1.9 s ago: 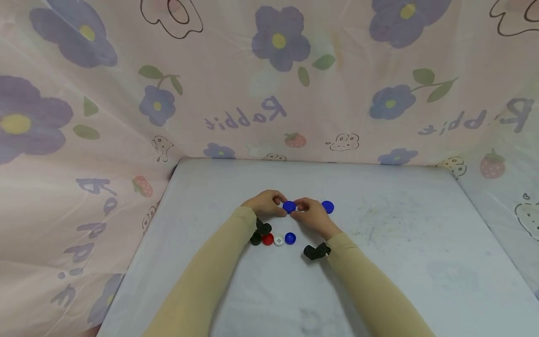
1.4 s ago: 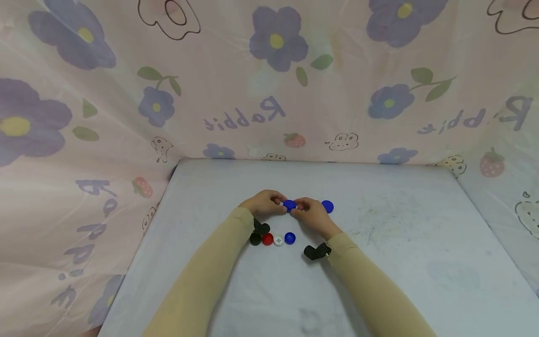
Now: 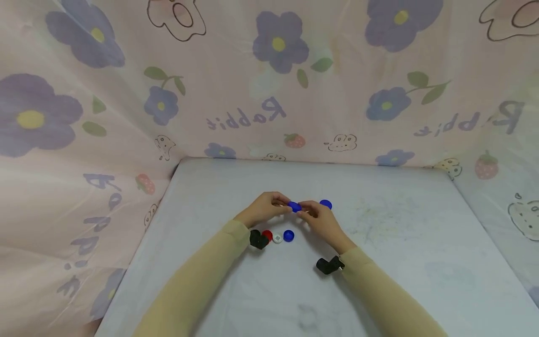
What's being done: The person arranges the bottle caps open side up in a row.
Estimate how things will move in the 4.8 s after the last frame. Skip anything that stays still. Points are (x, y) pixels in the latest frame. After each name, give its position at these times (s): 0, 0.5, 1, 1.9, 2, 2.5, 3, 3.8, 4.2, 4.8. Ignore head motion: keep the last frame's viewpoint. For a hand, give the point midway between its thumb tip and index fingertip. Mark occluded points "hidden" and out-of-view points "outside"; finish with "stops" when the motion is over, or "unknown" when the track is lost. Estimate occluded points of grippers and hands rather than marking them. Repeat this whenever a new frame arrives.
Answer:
large blue bottle cap: (295, 206) (296, 208) (296, 207) (296, 210) (297, 212) (299, 214) (299, 217) (302, 233) stops
left hand: (294, 208) (296, 209) (294, 208) (295, 211) (295, 211) (297, 214) (298, 220) (300, 239) stops
right hand: (300, 210) (303, 211) (304, 212) (303, 212) (303, 213) (304, 216) (305, 220) (306, 236) stops

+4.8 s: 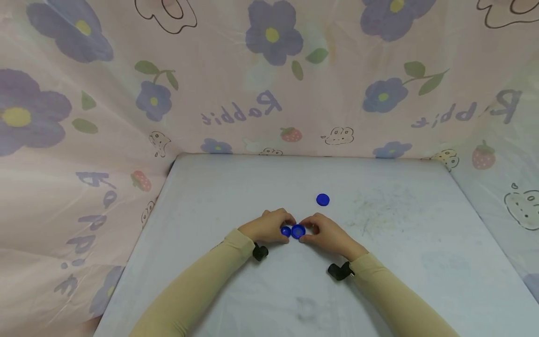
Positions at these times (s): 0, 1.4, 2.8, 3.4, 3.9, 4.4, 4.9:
large blue bottle cap: (323, 199) (323, 199) (321, 204) (320, 205) (321, 204) (317, 199) (308, 202)
left hand: (295, 234) (322, 201) (321, 209) (320, 208) (321, 207) (318, 203) (308, 204)
right hand: (303, 234) (336, 202) (327, 206) (326, 207) (328, 206) (324, 201) (313, 204)

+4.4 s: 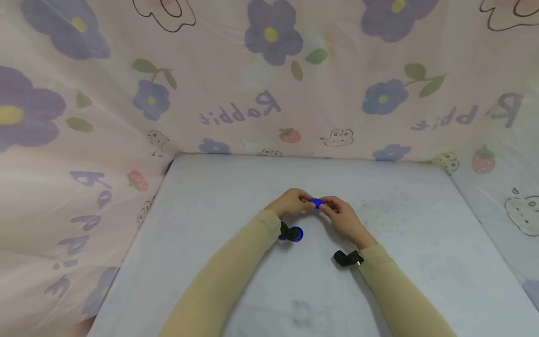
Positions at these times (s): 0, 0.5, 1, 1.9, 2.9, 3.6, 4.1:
large blue bottle cap: (316, 201) (306, 204) (305, 206) (305, 206) (305, 211) (308, 222) (311, 231)
left hand: (317, 205) (307, 206) (305, 208) (303, 208) (303, 208) (309, 225) (311, 236)
right hand: (322, 203) (312, 206) (312, 209) (315, 209) (312, 211) (314, 224) (315, 234)

